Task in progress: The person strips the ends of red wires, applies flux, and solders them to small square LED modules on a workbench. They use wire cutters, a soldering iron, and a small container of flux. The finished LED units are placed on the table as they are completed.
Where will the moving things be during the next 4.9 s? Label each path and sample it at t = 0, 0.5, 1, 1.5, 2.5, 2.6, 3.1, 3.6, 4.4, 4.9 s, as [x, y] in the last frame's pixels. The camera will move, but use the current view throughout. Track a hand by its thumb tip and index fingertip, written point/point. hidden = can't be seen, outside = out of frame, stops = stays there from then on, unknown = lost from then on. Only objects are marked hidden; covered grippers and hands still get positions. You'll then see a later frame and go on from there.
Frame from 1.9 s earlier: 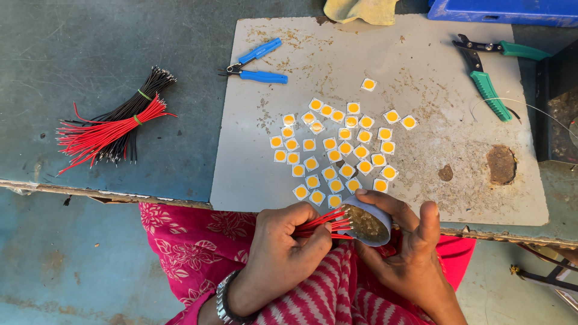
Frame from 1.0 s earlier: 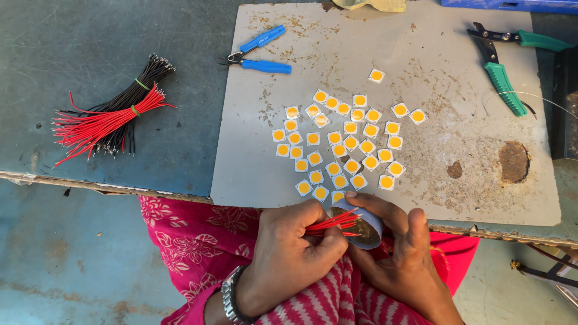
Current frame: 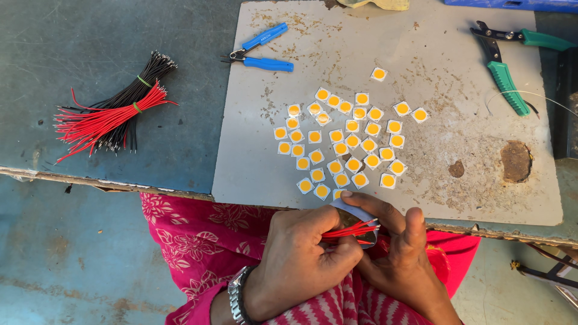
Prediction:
small bunch of red wires: [343, 232] [340, 232] [342, 231] [336, 228] [336, 227] [336, 226] [335, 219] stops
small blue flux cup: [357, 223] [361, 221] [358, 222] [364, 217] [368, 216] [368, 216] [369, 217] [365, 218] [372, 215] [373, 218]
left hand: [349, 236]/[336, 237] [345, 235]/[332, 237] [347, 237]/[338, 233] [341, 234]/[326, 236] [347, 230]/[331, 237] [350, 230]/[329, 240] [347, 227]/[334, 230] [350, 225]/[335, 228] stops
right hand: [345, 241]/[417, 210] [350, 239]/[433, 201] [346, 241]/[424, 203] [355, 235]/[436, 196] [357, 232]/[450, 197] [357, 232]/[449, 196] [355, 232]/[450, 196] [351, 236]/[440, 202] [362, 230]/[455, 196] [361, 233]/[453, 201]

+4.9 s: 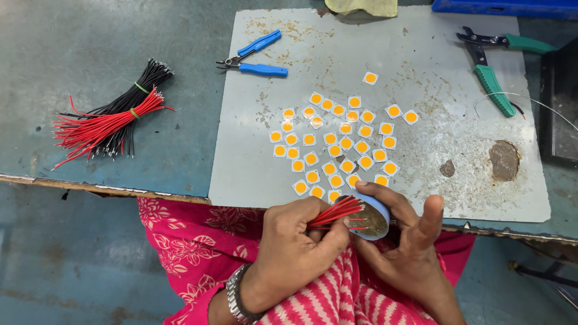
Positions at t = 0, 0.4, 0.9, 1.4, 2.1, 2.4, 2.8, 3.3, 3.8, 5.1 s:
small bunch of red wires: [330, 215] [334, 217] [333, 217] [330, 217] [337, 214] [319, 208] [301, 200] [305, 203] [315, 217] [212, 160]
small blue flux cup: [366, 217] [362, 224] [366, 220] [370, 218] [368, 218] [370, 213] [370, 214] [385, 203] [379, 209] [480, 144]
left hand: [343, 222]/[331, 225] [346, 225]/[341, 220] [345, 227]/[336, 226] [341, 225]/[334, 225] [349, 223]/[341, 217] [332, 215]/[328, 214] [315, 204]/[302, 220] [318, 206]/[313, 207] [322, 220]/[323, 208] [226, 148]/[218, 153]
right hand: [356, 232]/[440, 198] [349, 238]/[431, 207] [352, 235]/[438, 202] [361, 235]/[444, 199] [356, 233]/[441, 198] [362, 229]/[453, 194] [361, 233]/[465, 185] [374, 221]/[482, 175] [370, 229]/[477, 180] [439, 173]/[479, 162]

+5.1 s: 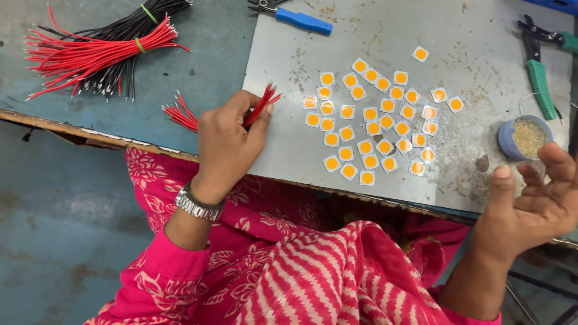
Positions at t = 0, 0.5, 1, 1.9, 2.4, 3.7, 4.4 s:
small bunch of red wires: [248, 117] [248, 132] [258, 123] [256, 135] [226, 127] [205, 110] [193, 101]
blue soldering iron: hidden hidden hidden hidden [364, 101] outside outside
left hand: [268, 105]/[256, 111] [271, 121]/[260, 123] [275, 115]/[265, 114] [274, 130]/[267, 126] [248, 110]/[240, 110] [226, 109]/[217, 110] [213, 106]/[209, 105]
right hand: [503, 166]/[548, 160] outside unknown

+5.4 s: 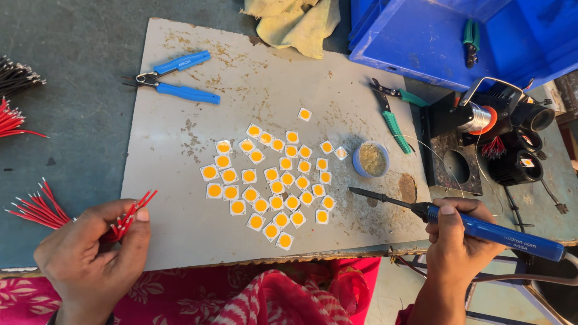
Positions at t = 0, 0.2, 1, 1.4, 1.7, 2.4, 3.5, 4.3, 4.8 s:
small bunch of red wires: [113, 231] [112, 232] [122, 241] [208, 274] [244, 290] [258, 293] [229, 288] [250, 286] [257, 284]
blue soldering iron: [433, 214] [432, 212] [449, 240] [441, 247] [378, 248] [336, 228] [302, 219] [300, 225] [434, 218]
square yellow LED module: [284, 241] [284, 241] [284, 241] [284, 241] [284, 241] [307, 244] [281, 239] [273, 244] [275, 242]
left hand: [140, 213]/[125, 221] [140, 212]/[126, 217] [151, 223]/[145, 216] [224, 274]/[221, 262] [261, 292]/[251, 281] [265, 291]/[255, 279] [246, 272]/[234, 266] [256, 288]/[243, 270] [254, 276]/[250, 264]
right hand: [448, 206]/[442, 209] [448, 205]/[442, 209] [470, 233]/[452, 235] [476, 276]/[457, 251] [347, 272]/[372, 255] [311, 251]/[324, 243] [281, 250]/[294, 236] [282, 254]/[293, 241] [418, 242]/[426, 219]

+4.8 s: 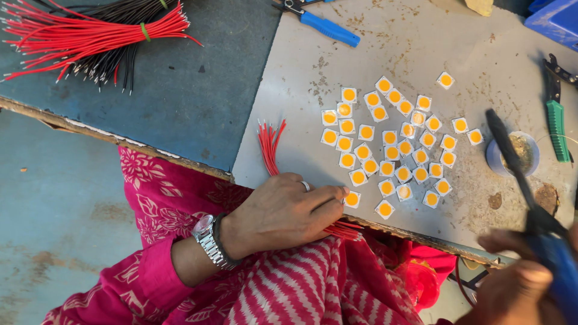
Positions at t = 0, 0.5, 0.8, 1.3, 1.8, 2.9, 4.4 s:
small bunch of red wires: [330, 227] [338, 229] [339, 228] [342, 228] [342, 229] [303, 211] [311, 205]
blue soldering iron: [546, 233] [483, 264] [454, 253] [442, 257] [451, 253] [459, 194] [431, 229]
square yellow LED module: [352, 199] [353, 200] [352, 198] [352, 199] [351, 199] [321, 183] [327, 177]
left hand: [328, 220]/[327, 208] [332, 219]/[328, 212] [332, 218]/[328, 211] [332, 219]/[324, 214] [333, 220]/[323, 215] [299, 210]/[293, 200] [303, 196]/[297, 189]
right hand: [514, 251]/[533, 232] [515, 259]/[504, 251] [482, 253]/[476, 250] [461, 264]/[465, 254] [476, 253]/[473, 250] [465, 224]/[480, 208] [459, 227]/[453, 228]

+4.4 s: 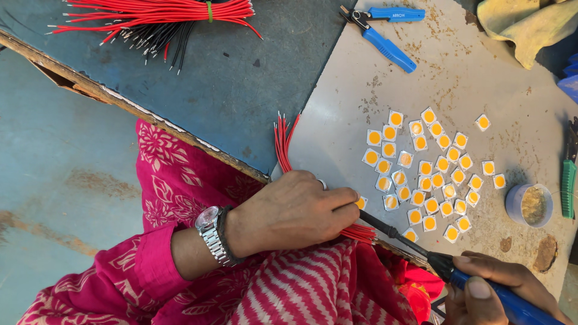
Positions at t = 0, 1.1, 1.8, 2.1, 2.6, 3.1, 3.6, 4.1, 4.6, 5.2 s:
small bunch of red wires: [348, 231] [336, 227] [321, 173] [341, 208] [338, 225] [343, 231] [344, 229] [333, 225] stops
blue soldering iron: [447, 268] [474, 232] [419, 196] [417, 193] [411, 193] [402, 198] [480, 260] [434, 271] [435, 275] [430, 267]
square yellow LED module: [360, 203] [351, 205] [349, 145] [373, 148] stops
square yellow LED module: [410, 237] [410, 237] [371, 207] [365, 202] [363, 202] [359, 207] [358, 208] [351, 207] stops
single red wire: hidden hidden [335, 156] [320, 153] stops
left hand: [340, 221]/[335, 213] [330, 225]/[332, 209] [331, 182]/[330, 166] [336, 215]/[349, 196] [338, 228]/[341, 211] [340, 226]/[338, 215] [339, 220]/[338, 212] [331, 233]/[339, 213] [326, 232]/[335, 215] [327, 228]/[337, 214]
right hand: [477, 273]/[469, 272] [462, 273]/[488, 252] [370, 217]/[407, 207] [374, 216]/[404, 204] [368, 213]/[396, 203] [368, 218]/[391, 209] [511, 300]/[498, 276] [458, 282]/[457, 271] [453, 283]/[456, 267] [441, 274]/[448, 259]

